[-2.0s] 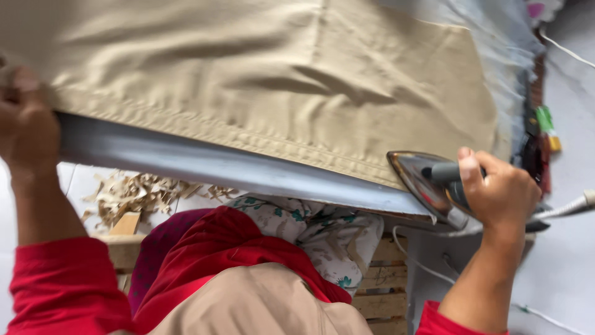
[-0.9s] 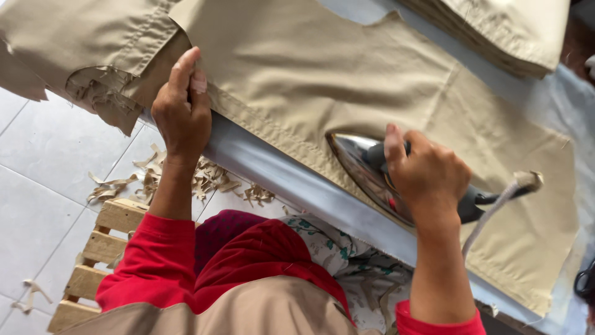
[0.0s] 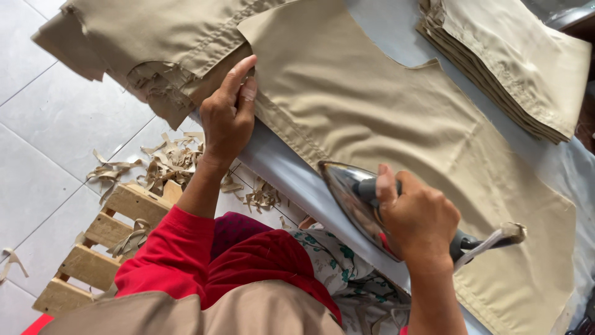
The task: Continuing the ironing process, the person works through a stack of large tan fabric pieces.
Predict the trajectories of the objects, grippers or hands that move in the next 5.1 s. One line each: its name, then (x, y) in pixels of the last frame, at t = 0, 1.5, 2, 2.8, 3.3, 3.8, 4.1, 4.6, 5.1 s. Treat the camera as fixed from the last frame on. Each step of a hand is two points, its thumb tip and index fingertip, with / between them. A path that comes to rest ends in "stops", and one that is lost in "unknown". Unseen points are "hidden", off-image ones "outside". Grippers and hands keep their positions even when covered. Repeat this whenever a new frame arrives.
grey and chrome electric iron: (381, 210) (333, 155) (329, 159) (338, 173) (373, 207) (414, 233) (413, 243) (430, 271) (427, 272)
left hand: (251, 87)/(254, 64) (212, 102)/(215, 64) (200, 102)/(211, 66) (245, 90)/(242, 65) (269, 108)/(251, 100) (261, 97)/(253, 83) (261, 95)/(252, 79) (251, 87)/(250, 76) (258, 84)/(260, 77)
right hand: (387, 172)/(397, 199) (315, 111)/(344, 132) (314, 118)/(344, 133) (325, 131)/(349, 165) (372, 176)/(387, 203) (418, 213)/(425, 230) (421, 220)/(426, 234) (438, 241)/(436, 256) (443, 246)/(440, 264)

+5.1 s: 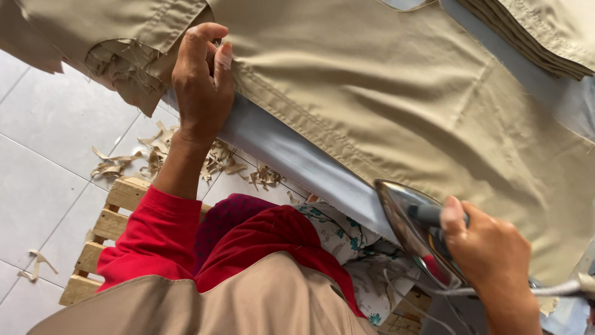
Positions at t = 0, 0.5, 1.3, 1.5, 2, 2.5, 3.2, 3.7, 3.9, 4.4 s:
grey and chrome electric iron: (435, 233) (398, 204) (376, 163) (393, 183) (494, 260) (506, 263) (548, 295) (554, 271) (550, 286) (529, 260)
left hand: (225, 49)/(225, 40) (222, 47)/(219, 36) (220, 44)/(219, 34) (213, 41)/(212, 33) (238, 56)/(238, 42) (420, 243)/(434, 220) (408, 233)/(419, 217) (413, 237)/(425, 211) (417, 239)/(430, 211) (421, 239)/(433, 211)
right hand: (450, 205)/(449, 223) (403, 170)/(415, 189) (364, 124)/(383, 150) (384, 151)/(405, 184) (499, 238)/(506, 262) (515, 233)/(520, 249) (560, 272)/(562, 289) (580, 244)/(577, 263) (563, 262)/(566, 281) (543, 237)/(548, 255)

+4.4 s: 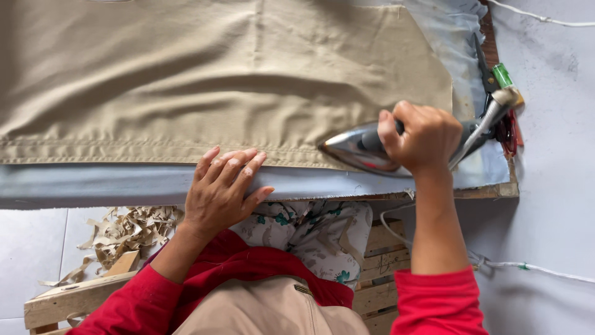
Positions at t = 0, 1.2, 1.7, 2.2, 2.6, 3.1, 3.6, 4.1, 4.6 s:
grey and chrome electric iron: (390, 147) (376, 139) (363, 153) (308, 151) (276, 152) (230, 157) (175, 173) (326, 161) (409, 153)
left hand: (273, 191)/(266, 160) (270, 190)/(262, 159) (186, 151)/(176, 134) (172, 144)/(168, 131) (63, 141)/(54, 133) (2, 146)/outside outside/(0, 134) (1, 147)/(5, 135) (192, 167)/(191, 156)
right hand: (383, 121)/(404, 133) (358, 112)/(381, 123) (348, 123)/(372, 136) (291, 121)/(317, 135) (258, 121)/(287, 134) (216, 125)/(242, 142) (150, 169)/(188, 179) (313, 143)/(336, 157) (406, 126)/(423, 145)

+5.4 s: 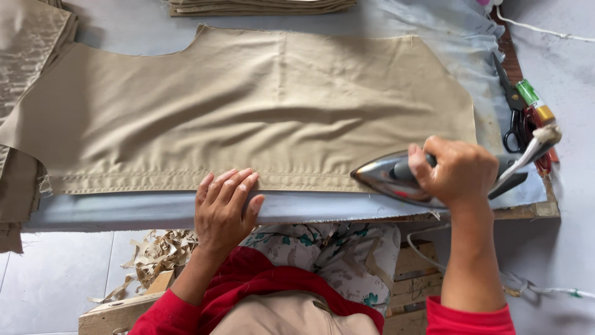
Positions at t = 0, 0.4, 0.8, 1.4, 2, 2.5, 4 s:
grey and chrome electric iron: (426, 177) (420, 174) (392, 183) (324, 186) (248, 177) (222, 172) (197, 161)
left hand: (261, 198)/(257, 181) (264, 203)/(257, 182) (265, 205)/(256, 179) (135, 169)/(140, 159) (75, 177)/(79, 166) (60, 180)/(70, 165) (55, 181)/(74, 166)
right hand: (419, 152)/(434, 166) (415, 146)/(427, 162) (377, 163)/(399, 177) (309, 163)/(334, 175) (238, 146)/(259, 162) (204, 133)/(228, 152) (143, 138)/(182, 147)

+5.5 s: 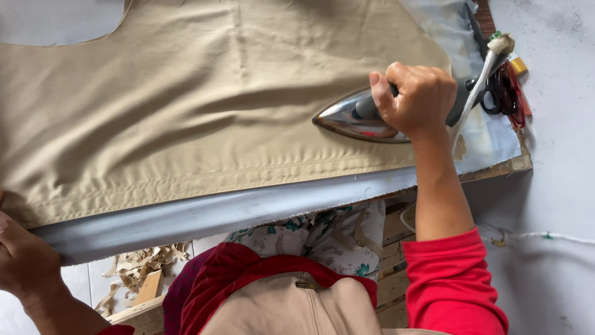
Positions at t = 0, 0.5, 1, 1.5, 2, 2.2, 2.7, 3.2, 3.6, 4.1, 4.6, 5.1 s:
grey and chrome electric iron: (389, 114) (377, 123) (316, 130) (383, 123) (433, 118) (405, 123) (252, 143) (234, 164) (195, 179) (242, 175) (120, 193) (109, 202)
right hand: (379, 79)/(398, 98) (361, 108)/(381, 120) (264, 114)/(299, 121) (365, 95)/(381, 108) (435, 81)/(450, 103) (402, 88)/(423, 108) (219, 109)/(260, 124) (196, 139)/(241, 146) (149, 157)/(207, 161) (214, 147)/(258, 163) (44, 180)/(123, 162) (33, 187)/(115, 168)

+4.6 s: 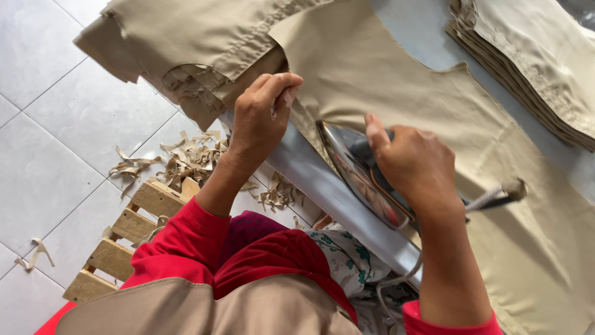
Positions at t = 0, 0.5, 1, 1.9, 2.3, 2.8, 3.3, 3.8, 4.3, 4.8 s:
grey and chrome electric iron: (377, 174) (363, 171) (351, 168) (442, 255) (467, 291) (491, 304) (507, 307) (535, 324) (535, 323) (528, 324)
left hand: (295, 93)/(302, 85) (288, 84)/(295, 73) (206, 94)/(210, 77) (318, 131)/(318, 104) (316, 128)/(316, 102) (356, 153)/(358, 133) (429, 240)/(436, 221) (432, 242)/(436, 227) (431, 241)/(434, 228) (428, 243)/(431, 230)
right hand: (368, 130)/(386, 154) (355, 126)/(376, 151) (337, 125)/(365, 154) (453, 235)/(461, 254) (470, 279)/(485, 302) (513, 282)/(509, 306) (507, 277)/(515, 308) (548, 299)/(550, 327) (549, 298)/(553, 329) (546, 307)/(547, 330)

